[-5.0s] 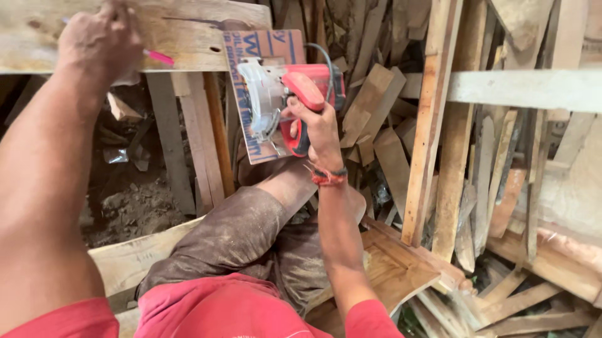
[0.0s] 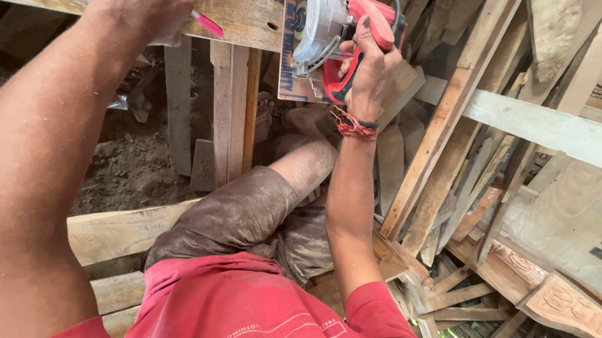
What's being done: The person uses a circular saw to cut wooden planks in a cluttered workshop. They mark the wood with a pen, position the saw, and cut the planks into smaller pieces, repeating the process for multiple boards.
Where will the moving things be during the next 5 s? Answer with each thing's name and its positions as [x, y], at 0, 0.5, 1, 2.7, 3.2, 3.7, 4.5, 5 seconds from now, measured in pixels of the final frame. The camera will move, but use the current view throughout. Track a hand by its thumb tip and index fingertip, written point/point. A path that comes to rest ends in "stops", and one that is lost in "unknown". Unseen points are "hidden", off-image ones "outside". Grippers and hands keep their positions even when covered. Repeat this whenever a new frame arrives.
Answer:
red circular saw: [340, 42] [342, 35] [341, 16] [343, 28] [345, 34] [353, 38] stops
pink-capped pen: hidden hidden [184, 20] hidden hidden [132, 32] outside outside
right hand: [369, 19]/[356, 30] [369, 5]/[356, 21] outside [363, 59]/[352, 52] [357, 63]/[350, 56] [335, 74]/[328, 71] [251, 118]/[256, 98] [216, 92]/[228, 69]

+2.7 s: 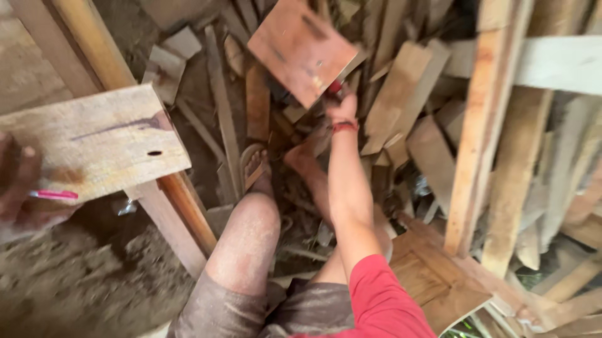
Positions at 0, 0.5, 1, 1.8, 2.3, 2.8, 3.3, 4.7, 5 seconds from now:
red circular saw: [304, 52] [311, 55] [323, 61] stops
pink-capped pen: hidden hidden [58, 189] outside outside outside outside [121, 297] [172, 317]
wide pale plank with dark streak: hidden hidden [71, 150] outside outside outside outside outside outside
right hand: [347, 70]/[332, 65] [343, 74]/[333, 69] [317, 103]/[308, 101] [195, 231]/[196, 205] [160, 207]/[163, 180] [166, 215]/[158, 183] [172, 211]/[166, 184] [122, 307]/[121, 303] [161, 318]/[153, 316]

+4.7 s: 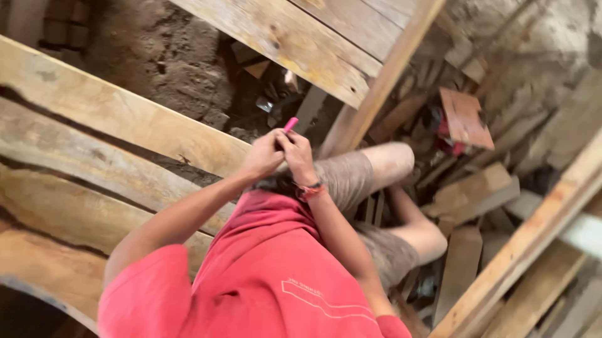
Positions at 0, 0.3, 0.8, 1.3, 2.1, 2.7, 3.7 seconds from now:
pink-capped pen: [288, 127] [348, 143] [388, 175] [399, 147] [381, 133] [390, 139] [392, 140]
long yellowish plank with rough edge: [118, 111] [137, 124] [187, 95] [248, 80] [210, 64] [276, 98] [287, 105]
left hand: [287, 145]/[289, 131] [217, 159]/[239, 130] [202, 148]/[249, 110] [222, 108]/[272, 58] [239, 100]/[273, 59] [225, 100]/[267, 64] [236, 104]/[268, 69]
right hand: [278, 134]/[274, 133] [348, 136]/[341, 133] [384, 171]/[385, 169] [401, 157]/[407, 151] [360, 141]/[383, 136] [373, 143]/[391, 143] [377, 149]/[393, 146]

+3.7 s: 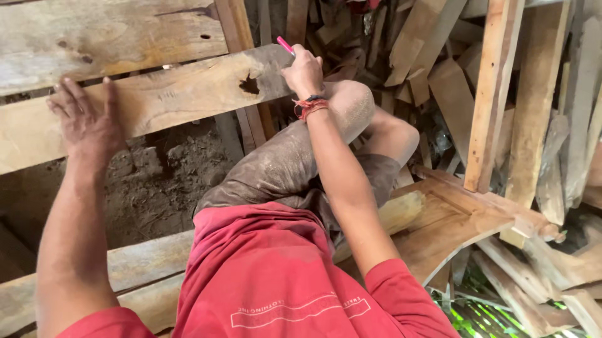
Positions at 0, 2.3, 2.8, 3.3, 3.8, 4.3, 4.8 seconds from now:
red circular saw: [362, 4] outside outside [307, 29] [306, 33] [306, 33] [303, 25]
pink-capped pen: [287, 46] [176, 21] outside outside [193, 1] [196, 11] [194, 12]
long yellowish plank with rough edge: [146, 103] [199, 28] outside outside outside outside outside
left hand: [120, 136]/[110, 77] [201, 63]/outside [207, 42]/outside [205, 47]/outside [210, 49]/outside [216, 53]/outside [208, 54]/outside
right hand: [281, 67]/[292, 51] outside [399, 12]/outside [319, 65]/[324, 51] [312, 62]/[315, 60] [311, 63]/[316, 64] [308, 50]/[314, 50]

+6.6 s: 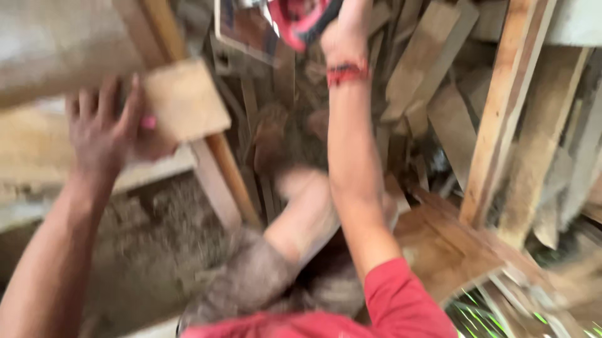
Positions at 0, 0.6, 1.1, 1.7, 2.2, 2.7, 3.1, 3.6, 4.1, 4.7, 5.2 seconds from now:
pink-capped pen: [146, 122] [120, 132] [148, 110] outside outside [61, 223] outside outside outside [9, 264] [1, 279]
long yellowish plank with rough edge: [85, 127] [112, 123] [69, 132] outside outside [49, 259] outside outside outside outside [69, 221]
left hand: [170, 137]/[134, 82] [155, 151]/[107, 89] [178, 145]/[141, 72] outside outside [108, 236]/[64, 230] [17, 205]/outside outside outside outside outside

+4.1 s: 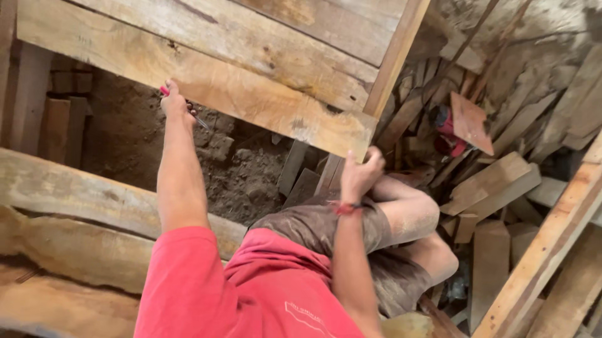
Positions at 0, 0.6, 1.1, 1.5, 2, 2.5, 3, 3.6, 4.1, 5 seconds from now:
pink-capped pen: [173, 98] [175, 103] [167, 106] [178, 123] [173, 129] [173, 131] [191, 115] [418, 84] [442, 110] [437, 134]
long yellowish plank with rough edge: [193, 77] [194, 79] [245, 103] [249, 106] [252, 108] [254, 111] [283, 91] [352, 65] [332, 69] [333, 76]
left hand: [164, 67]/[178, 84] [166, 69]/[177, 86] [168, 69]/[183, 78] [164, 75]/[176, 82] [161, 78]/[179, 87] [169, 76]/[183, 81] [187, 60]/[200, 64] [433, 87]/[432, 95] [375, 133]/[403, 89] [363, 131]/[392, 92]
right hand: [350, 151]/[365, 152] [349, 151]/[363, 140] [348, 155]/[360, 145] [350, 150]/[364, 149] [354, 137]/[370, 137] [357, 127]/[366, 130] [402, 114]/[399, 116] [423, 114]/[433, 99] [438, 97]/[433, 94] [427, 122]/[422, 120]

